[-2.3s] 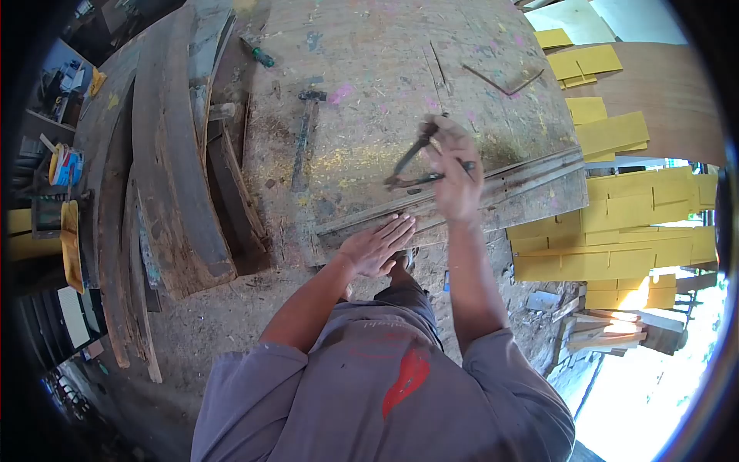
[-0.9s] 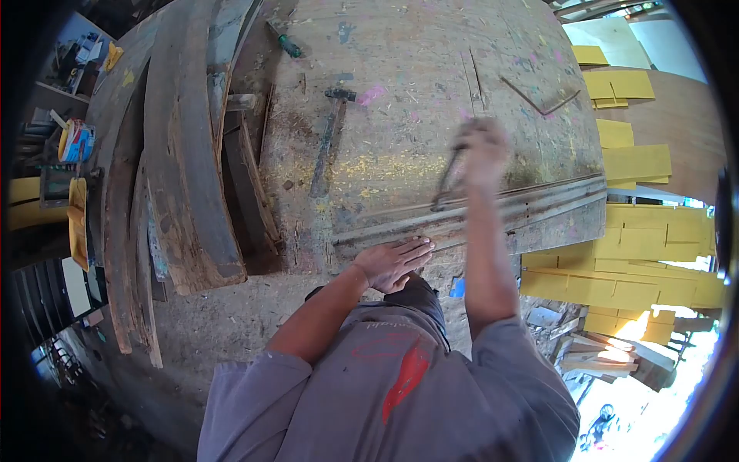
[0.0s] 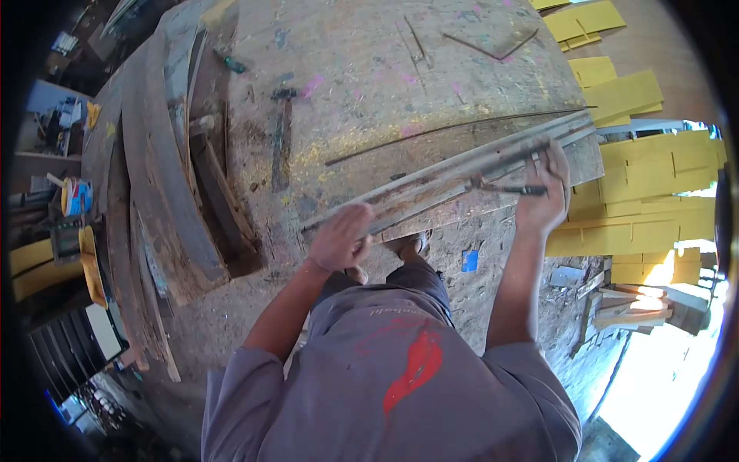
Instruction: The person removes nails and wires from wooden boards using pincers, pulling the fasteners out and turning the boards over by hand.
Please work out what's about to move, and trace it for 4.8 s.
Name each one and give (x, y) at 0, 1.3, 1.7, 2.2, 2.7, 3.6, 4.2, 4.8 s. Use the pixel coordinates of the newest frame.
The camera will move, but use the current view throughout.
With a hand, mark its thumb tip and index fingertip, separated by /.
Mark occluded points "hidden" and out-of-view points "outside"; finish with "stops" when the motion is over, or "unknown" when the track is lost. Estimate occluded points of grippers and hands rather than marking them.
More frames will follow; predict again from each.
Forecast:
black-handled pincers: (508, 176) (501, 247) (507, 256) (539, 237) (541, 191) (526, 194) (524, 204) (523, 207)
long grooved wooden plank: (450, 181) (435, 154) (460, 149) (458, 156) (446, 126) (446, 106) (494, 167) (488, 137)
left hand: (369, 240)/(370, 212) (319, 244)/(295, 203) (327, 251)/(312, 204) (319, 249)/(341, 242) (282, 275)/(297, 223) (300, 231)/(287, 199) (331, 273)/(333, 217) (330, 268)/(313, 214)
right hand: (545, 172)/(553, 142) (545, 254)/(557, 224) (548, 262)/(555, 237) (569, 243)/(577, 218) (576, 190)/(583, 172) (551, 191)/(546, 183) (545, 210)/(541, 198) (542, 214)/(541, 202)

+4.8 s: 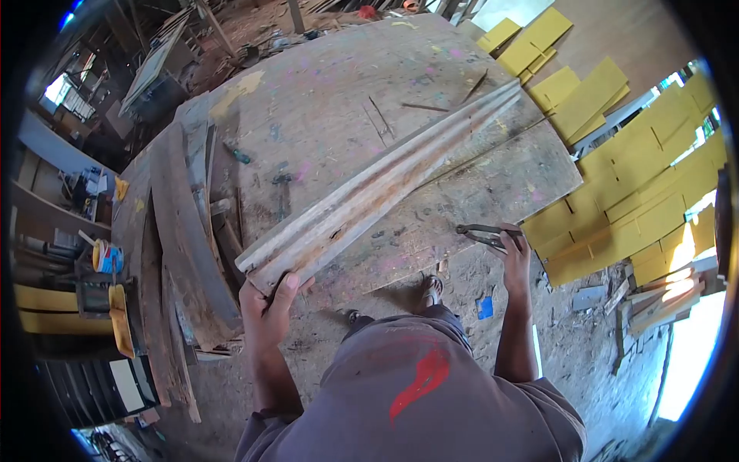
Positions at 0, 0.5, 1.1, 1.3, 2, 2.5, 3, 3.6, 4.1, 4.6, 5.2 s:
black-handled pincers: (484, 234) (486, 232) (486, 243) (475, 256) (467, 167) (484, 131) (491, 121) (488, 170) (496, 165) (516, 197) (536, 140)
long grooved wooden plank: (387, 181) (363, 191) (372, 190) (401, 194) (404, 188) (410, 181) (410, 186) (408, 194) (404, 197) (414, 204) (434, 204)
left hand: (289, 276)/(283, 249) (297, 282)/(288, 250) (278, 284)/(281, 261) (290, 289)/(303, 280) (283, 294)/(292, 287) (285, 305)/(288, 298) (287, 323)/(289, 315) (280, 328)/(282, 320) (272, 340)/(271, 332) (286, 353)/(273, 336) (326, 353)/(320, 349)
right hand: (503, 235)/(501, 225) (506, 232)/(502, 224) (511, 250)/(505, 242) (482, 278)/(489, 283) (455, 218)/(455, 193) (504, 145)/(501, 128) (511, 131)/(506, 116) (515, 179)/(509, 156) (517, 176)/(514, 156) (538, 207)/(542, 197) (557, 155)/(558, 137)

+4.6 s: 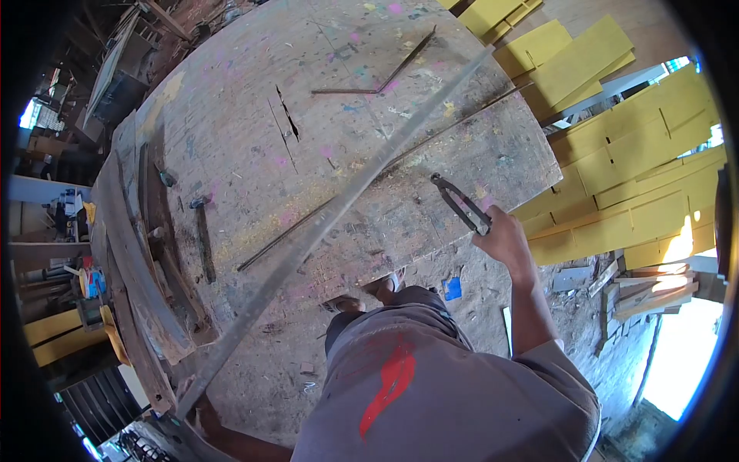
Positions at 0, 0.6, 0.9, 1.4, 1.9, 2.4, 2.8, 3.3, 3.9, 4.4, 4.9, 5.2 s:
black-handled pincers: (461, 203) (481, 143) (462, 160) (482, 186) (430, 227) (407, 223) stops
long grooved wooden plank: (329, 217) (326, 237) (333, 237) (324, 200) (334, 203) (324, 232) (305, 216) (206, 222) (188, 207) (188, 218) stops
long thin wooden strip: (398, 159) (398, 159) (398, 159) (398, 159) (398, 159) (398, 159) (398, 159) (398, 159) (363, 182) (357, 138) (367, 122) (357, 143)
left hand: (195, 399)/(189, 381) (194, 424)/(186, 424) (196, 417)/(190, 422) (196, 366)/(193, 356) (212, 351)/(215, 343) (210, 366)/(212, 357) (239, 367)/(241, 362) (214, 358)/(218, 354) (207, 327)/(204, 329) (260, 245)/(256, 233) (259, 219)/(254, 209) (304, 192)/(294, 174)
right hand: (482, 230)/(490, 216) (500, 184)/(507, 152) (496, 200)/(501, 178) (469, 228)/(476, 225) (423, 254)/(429, 248) (348, 203)/(340, 196) (281, 231)/(279, 224) (188, 248)/(195, 239) (336, 189)/(346, 203) (335, 167)/(338, 164) (376, 108)/(366, 85) (375, 111)/(367, 104)

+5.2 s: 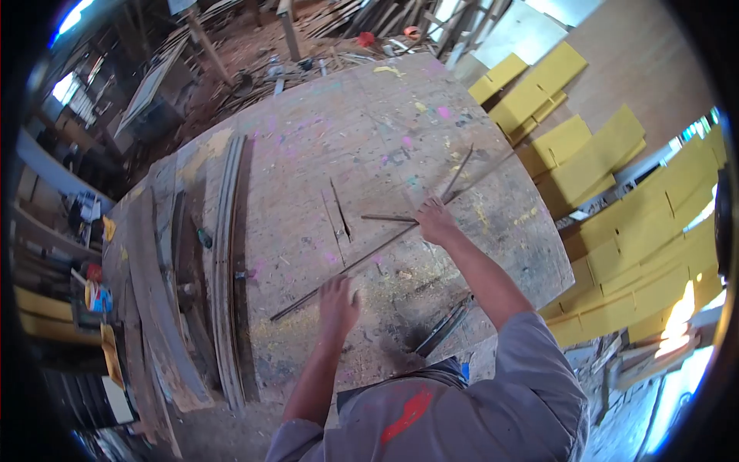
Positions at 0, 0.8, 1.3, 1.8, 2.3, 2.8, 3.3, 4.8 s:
black-handled pincers: (443, 327) (443, 327) (443, 327) (443, 327) (443, 327) (443, 327) (452, 312) (251, 341)
long thin wooden strip: (395, 238) (395, 238) (371, 287) (250, 313) (90, 305) (107, 324) stops
bent V-shaped wooden strip: (425, 217) (401, 244) (376, 275) (244, 328) (99, 312) (123, 322) stops
wide dark board with orange worn patches: (156, 306) (156, 306) (156, 306) (156, 306) (156, 306) (156, 306) (159, 317) (169, 333)
left hand: (357, 295)/(350, 278) (378, 281)/(367, 257) (358, 294)/(350, 281) (232, 348)/(229, 345) (100, 329)/(98, 328) (122, 325)/(115, 318) (184, 398)/(167, 399) (193, 415)/(194, 410)
right hand: (424, 225)/(417, 216) (397, 258)/(390, 249) (377, 292)/(368, 282) (241, 335)/(223, 328) (295, 340)/(287, 329) (387, 344)/(401, 335) (440, 316)/(466, 309) (262, 351)/(262, 340)

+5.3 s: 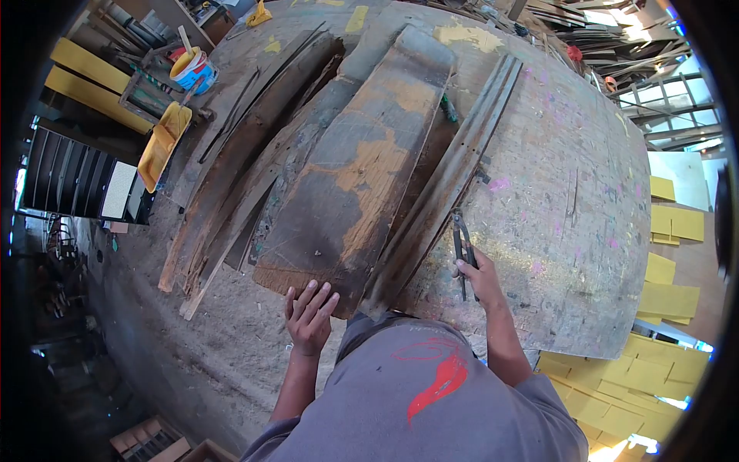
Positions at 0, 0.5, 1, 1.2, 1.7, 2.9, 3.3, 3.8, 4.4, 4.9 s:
black-handled pincers: (463, 248) (444, 241) (444, 250) (443, 249) (451, 238) (459, 179) (445, 228) (489, 198) (494, 227) (467, 242)
wide dark board with orange worn patches: (360, 173) (338, 162) (321, 167) (317, 170) (340, 184) (372, 190) (409, 187) (432, 205) stops
wide board with flaking paint and tan underside: (312, 127) (312, 127) (312, 127) (312, 127) (312, 127) (312, 127) (312, 127) (312, 127) (337, 158) (313, 185)
left hand: (326, 303)/(337, 297) (281, 292)/(277, 282) (253, 279)/(255, 267) (253, 280)/(253, 268) (307, 302)/(315, 295) (332, 319)/(343, 311) (356, 312)/(369, 309) (308, 259)/(277, 244) (284, 268)/(280, 259) (283, 298)/(265, 256)
right hand: (458, 264)/(459, 248) (441, 258)/(444, 239) (443, 267)/(447, 249) (442, 266)/(445, 248) (447, 256)/(456, 238) (464, 198)/(463, 172) (428, 200)/(424, 196) (478, 211)/(483, 213) (485, 238)/(482, 241) (463, 246)/(459, 246)

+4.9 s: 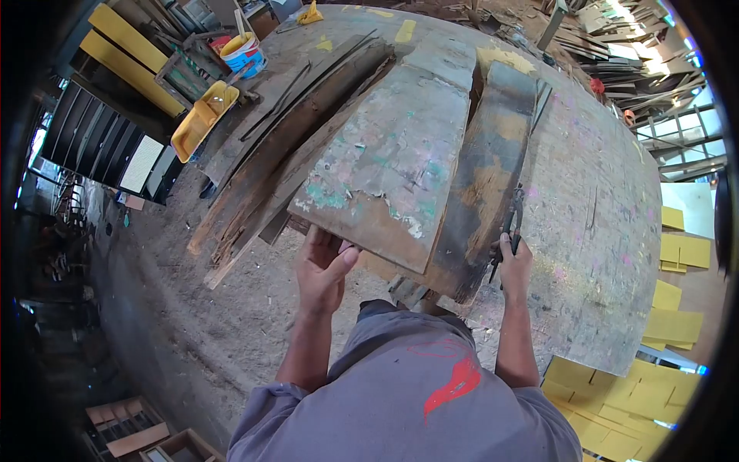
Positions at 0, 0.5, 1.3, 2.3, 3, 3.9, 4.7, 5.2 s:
black-handled pincers: (512, 226) (509, 241) (551, 259) (570, 196) (567, 192) (674, 229) (640, 212) (555, 160)
wide board with flaking paint and tan underside: (393, 150) (451, 152) (467, 169) (469, 162) (450, 160) (488, 134) (466, 155) (370, 120)
left hand: (352, 250)/(336, 209) (396, 246)/(381, 206) (447, 260)/(432, 250) (451, 250)/(447, 252) (460, 247)/(453, 246) (485, 226)/(489, 218) (423, 233)/(425, 226) (267, 221)/(272, 216)
right hand: (506, 234)/(500, 235) (504, 249)/(499, 248) (546, 300)/(562, 242) (643, 107)/(606, 128) (673, 112)/(574, 83) unknown

